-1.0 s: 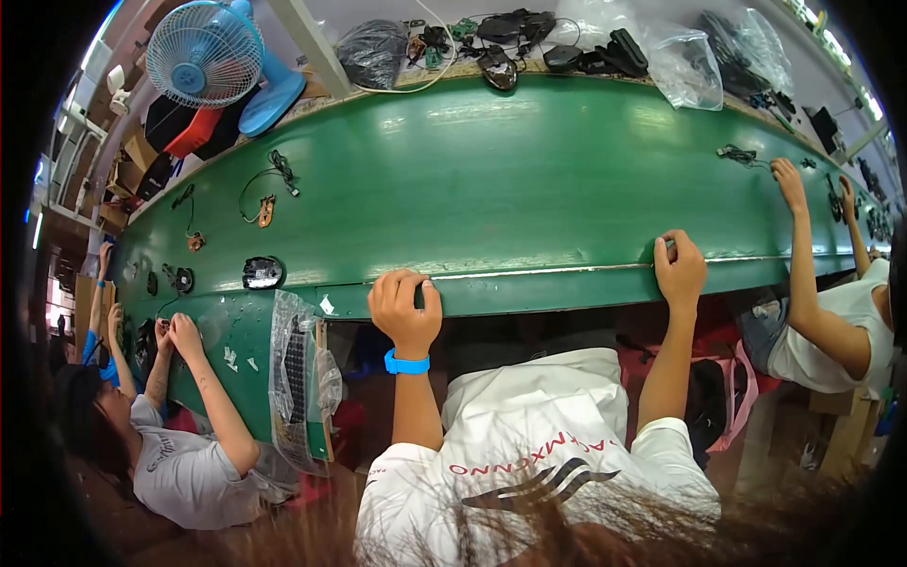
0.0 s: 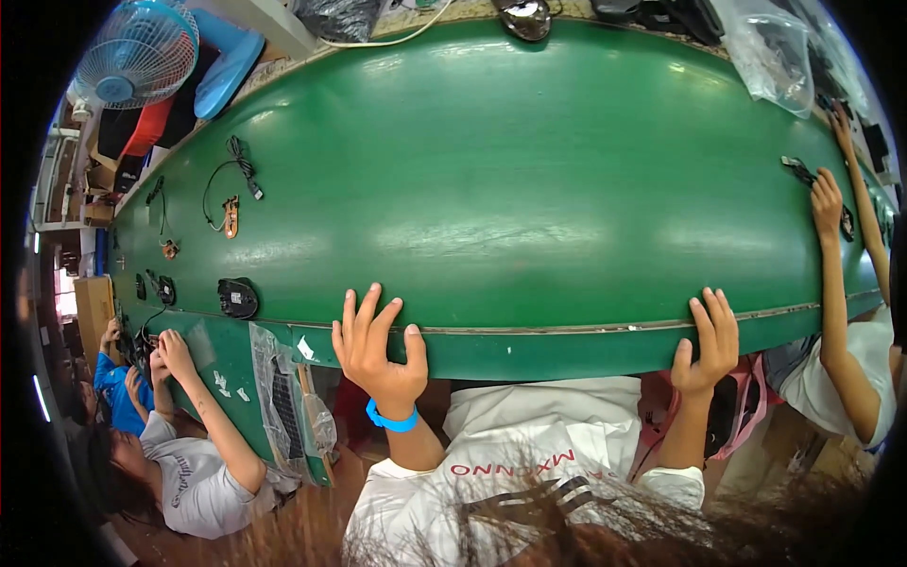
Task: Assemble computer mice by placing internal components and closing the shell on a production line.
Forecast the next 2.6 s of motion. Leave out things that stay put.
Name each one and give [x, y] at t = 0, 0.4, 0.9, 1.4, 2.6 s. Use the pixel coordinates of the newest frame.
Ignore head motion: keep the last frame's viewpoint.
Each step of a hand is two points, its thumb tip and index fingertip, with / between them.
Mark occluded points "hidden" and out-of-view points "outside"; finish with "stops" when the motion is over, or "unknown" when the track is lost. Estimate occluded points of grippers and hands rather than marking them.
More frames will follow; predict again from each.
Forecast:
left hand: [405, 328]/[399, 300] [411, 330]/[404, 303] [416, 322]/[409, 296] [431, 314]/[417, 278] [462, 307]/[437, 262]

